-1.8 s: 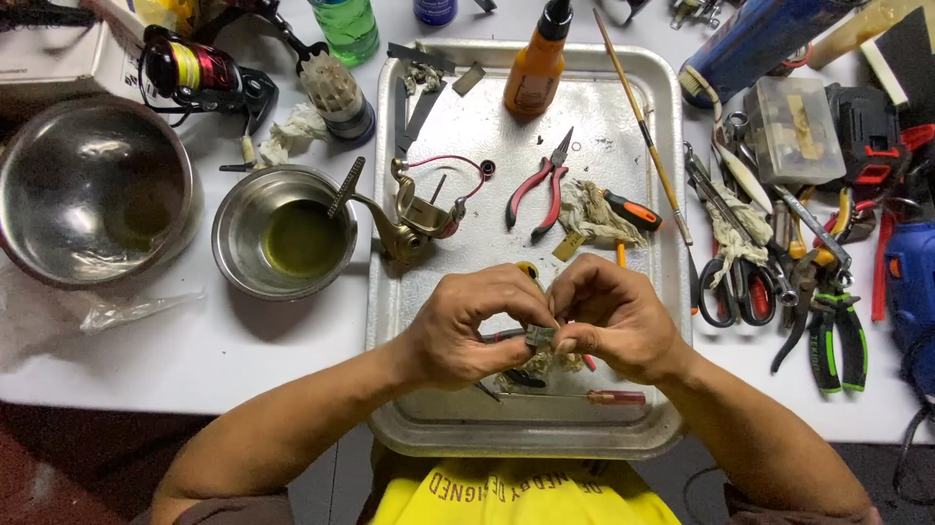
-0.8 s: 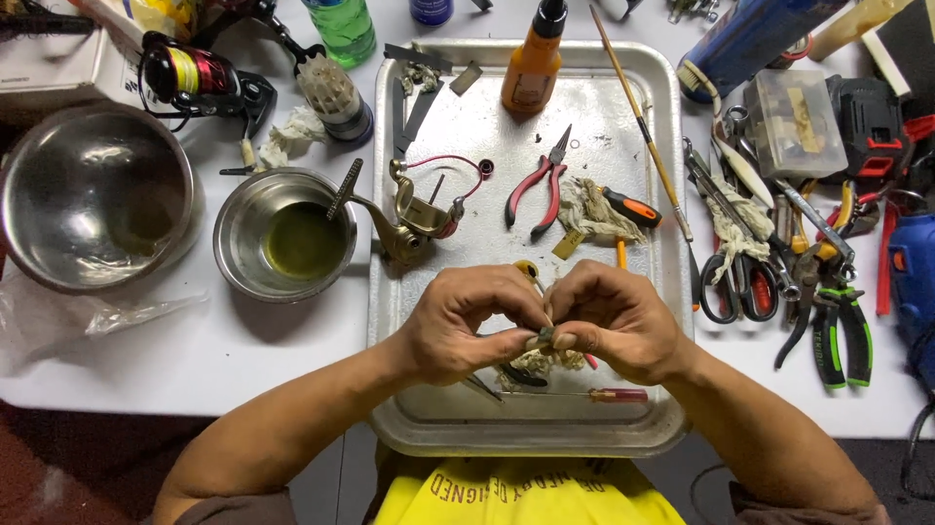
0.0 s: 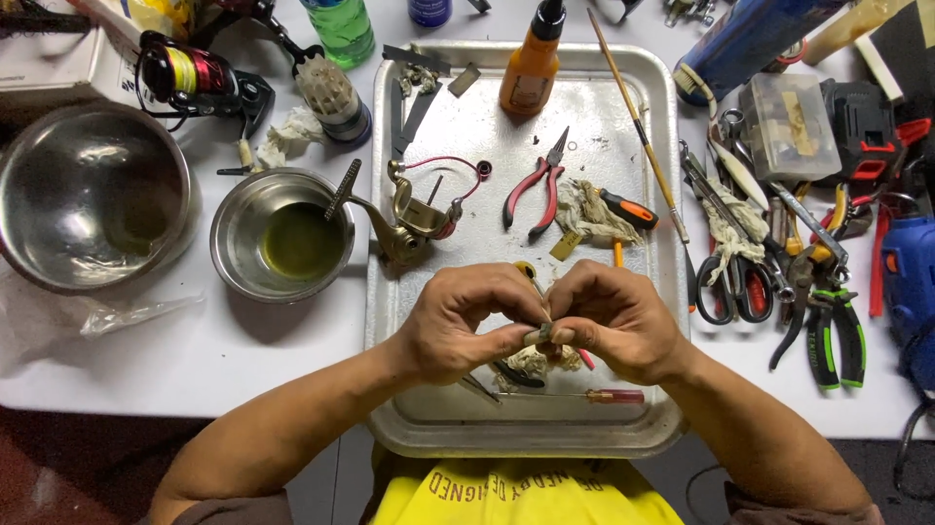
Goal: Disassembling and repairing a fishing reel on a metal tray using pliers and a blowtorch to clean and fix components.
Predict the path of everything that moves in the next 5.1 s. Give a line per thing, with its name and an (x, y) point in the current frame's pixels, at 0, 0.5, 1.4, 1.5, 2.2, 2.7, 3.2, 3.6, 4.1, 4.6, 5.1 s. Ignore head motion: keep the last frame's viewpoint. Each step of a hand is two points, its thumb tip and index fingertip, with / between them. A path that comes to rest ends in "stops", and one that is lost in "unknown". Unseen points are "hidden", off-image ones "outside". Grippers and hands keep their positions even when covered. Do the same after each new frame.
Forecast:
small shiny metal roller: (544, 332) (542, 334) hidden hidden (531, 311) hidden hidden hidden hidden hidden hidden
left hand: (542, 333)/(549, 321) (535, 333)/(544, 322) (541, 337)/(546, 326) (539, 337)/(545, 327) (528, 316)/(530, 300) (545, 333)/(548, 316) (541, 335)/(546, 325) (542, 330)/(545, 327) (540, 329)/(546, 318) stops
right hand: (553, 333)/(548, 321) (548, 331)/(544, 319) (547, 342)/(546, 323) (546, 339)/(540, 323) (567, 320)/(564, 310) (551, 327)/(555, 328) (548, 333)/(544, 312) (550, 330)/(542, 301) (553, 334)/(547, 303) (556, 332)/(549, 294) (555, 333)/(544, 292)

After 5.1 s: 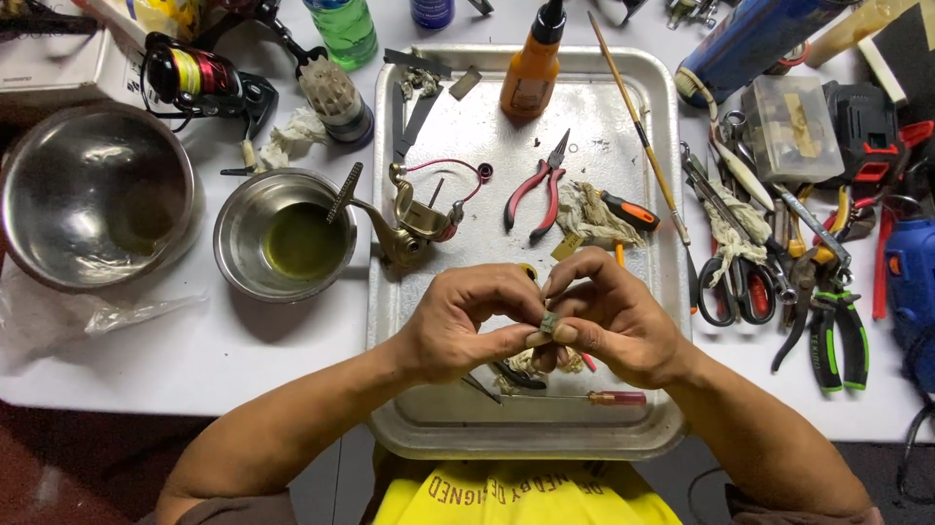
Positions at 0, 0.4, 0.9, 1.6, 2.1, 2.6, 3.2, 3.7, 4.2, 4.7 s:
small shiny metal roller: hidden (545, 321) (532, 305) (546, 309) (544, 309) (542, 311) (549, 316) (546, 316) (537, 304) (541, 320)
gray sandpaper piece: (549, 322) (556, 320) (558, 313) (560, 304) (554, 307) (552, 305) (559, 307) (557, 311) (554, 315) (551, 320)
left hand: (542, 334)/(548, 319) (540, 330)/(545, 313) (528, 308)/(530, 293) (538, 316)/(542, 306) (535, 309)/(540, 300) (533, 310)/(535, 304) (541, 326)/(544, 307) (536, 321)/(544, 308) (532, 307)/(532, 290) (541, 321)/(546, 303)
right hand: (556, 335)/(546, 294) (559, 325)/(552, 273) (589, 301)/(587, 293) (558, 308)/(559, 299) (553, 307)/(538, 301) (553, 310)/(542, 295) (559, 317)/(543, 313) (554, 319)/(546, 316) (575, 293)/(549, 292) (556, 335)/(555, 327)

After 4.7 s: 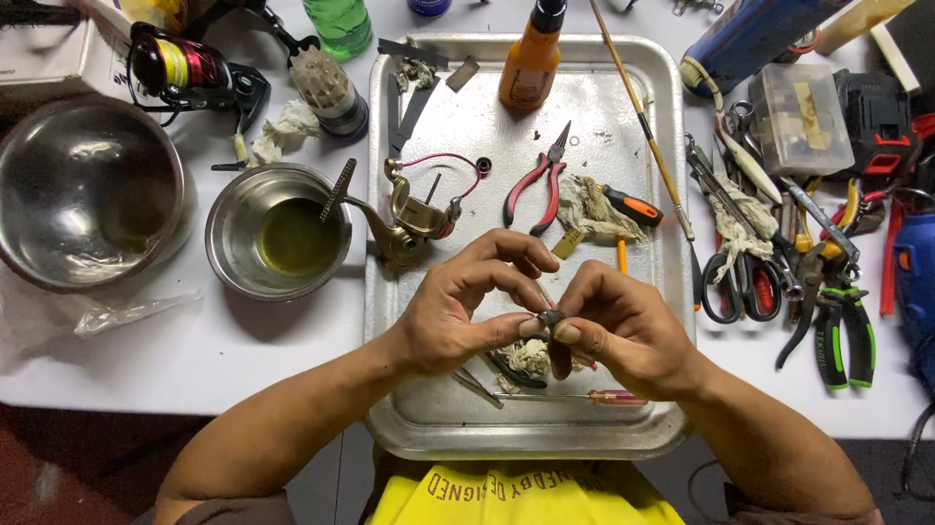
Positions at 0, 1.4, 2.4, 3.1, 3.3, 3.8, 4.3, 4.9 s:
small shiny metal roller: (541, 319) (533, 303) (521, 276) hidden hidden hidden hidden hidden
tan sandpaper piece: (565, 244) (565, 244) (572, 244) (545, 312) (541, 318) (546, 328) (538, 321) (539, 314)
left hand: (540, 321)/(546, 302) (531, 311)/(533, 293) (515, 280)/(517, 264) (541, 324)/(544, 310) (541, 326)/(546, 315) (546, 327)/(550, 320) (545, 325)/(548, 314) (543, 314)/(546, 310)
right hand: (556, 333)/(555, 326) (565, 316)/(557, 317) (586, 249)/(583, 241) (544, 314)/(549, 299) (544, 324)/(552, 306) (550, 329)/(556, 318) (551, 324)/(553, 311) (556, 310)/(559, 297)

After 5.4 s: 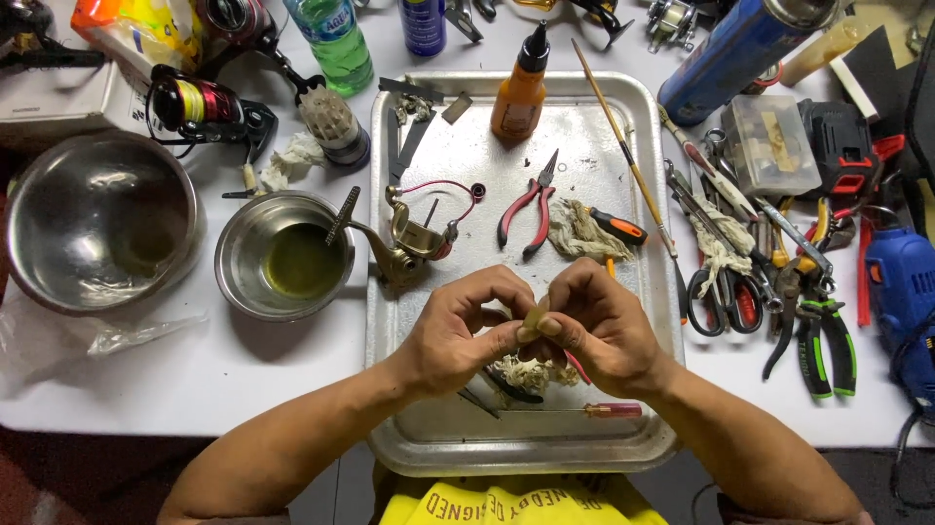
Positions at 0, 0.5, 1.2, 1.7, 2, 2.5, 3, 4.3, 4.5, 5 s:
tan sandpaper piece: (535, 318) (542, 325) (533, 321) (566, 317) (566, 310) (544, 332) (536, 336) stops
left hand: (536, 325)/(539, 318) (533, 325)/(536, 317) (531, 328)/(535, 321) (523, 319)/(525, 306) (524, 320)/(523, 311) (535, 332)/(539, 325) (536, 338)/(541, 334) stops
right hand: (545, 317)/(550, 313) (548, 326)/(552, 322) (542, 320)/(546, 316) (580, 306)/(585, 301) (574, 315)/(574, 296) (542, 337)/(548, 332) (542, 343)/(550, 337) (539, 346)/(552, 343) (538, 343)/(549, 340) (536, 341)/(551, 334)

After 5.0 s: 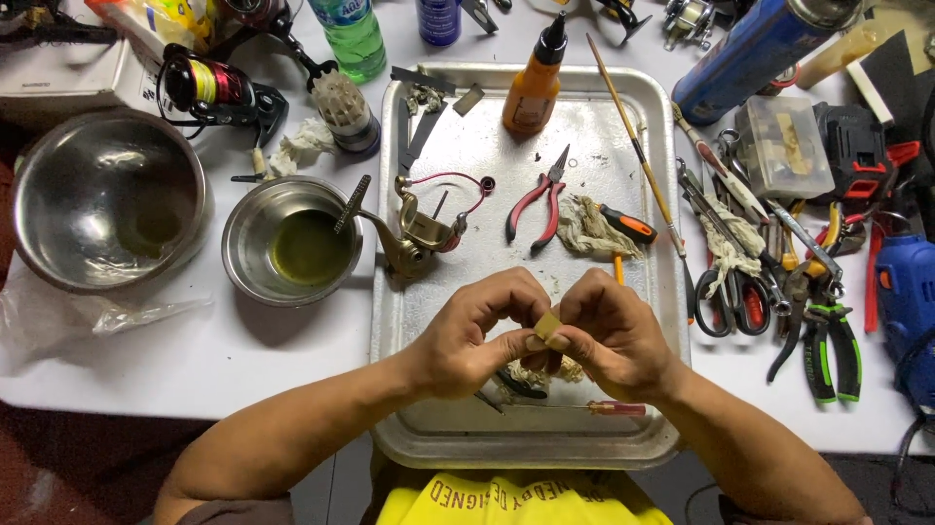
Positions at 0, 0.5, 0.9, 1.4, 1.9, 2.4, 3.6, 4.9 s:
tan sandpaper piece: (546, 325) (548, 324) (546, 334) (543, 332) (548, 323) (556, 308) (543, 336) (540, 340)
left hand: (545, 333)/(550, 331) (542, 328)/(548, 327) (541, 327)/(546, 324) (540, 323)/(547, 322) (533, 318)/(541, 311) (535, 313)/(535, 307) (539, 323)/(547, 317) (539, 328)/(548, 325)

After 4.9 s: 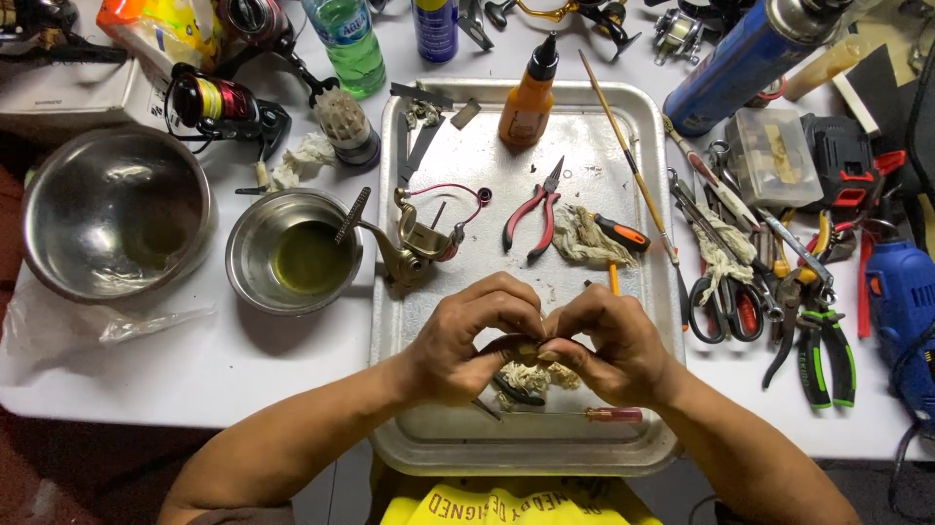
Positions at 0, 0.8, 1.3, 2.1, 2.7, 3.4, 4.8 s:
tan sandpaper piece: (535, 349) (537, 341) (541, 341) (564, 317) (542, 334) (550, 325) (538, 336)
left hand: (533, 337)/(542, 334) (535, 335)/(543, 332) (532, 335)/(540, 329) (531, 316)/(532, 308) (536, 326)/(538, 318) (536, 322)/(537, 316) (540, 330)/(545, 324)
right hand: (550, 348)/(559, 339) (551, 344)/(559, 334) (547, 339)/(556, 331) (576, 311)/(570, 308) (542, 327)/(547, 317) (555, 319)/(560, 313) (542, 332)/(553, 322)

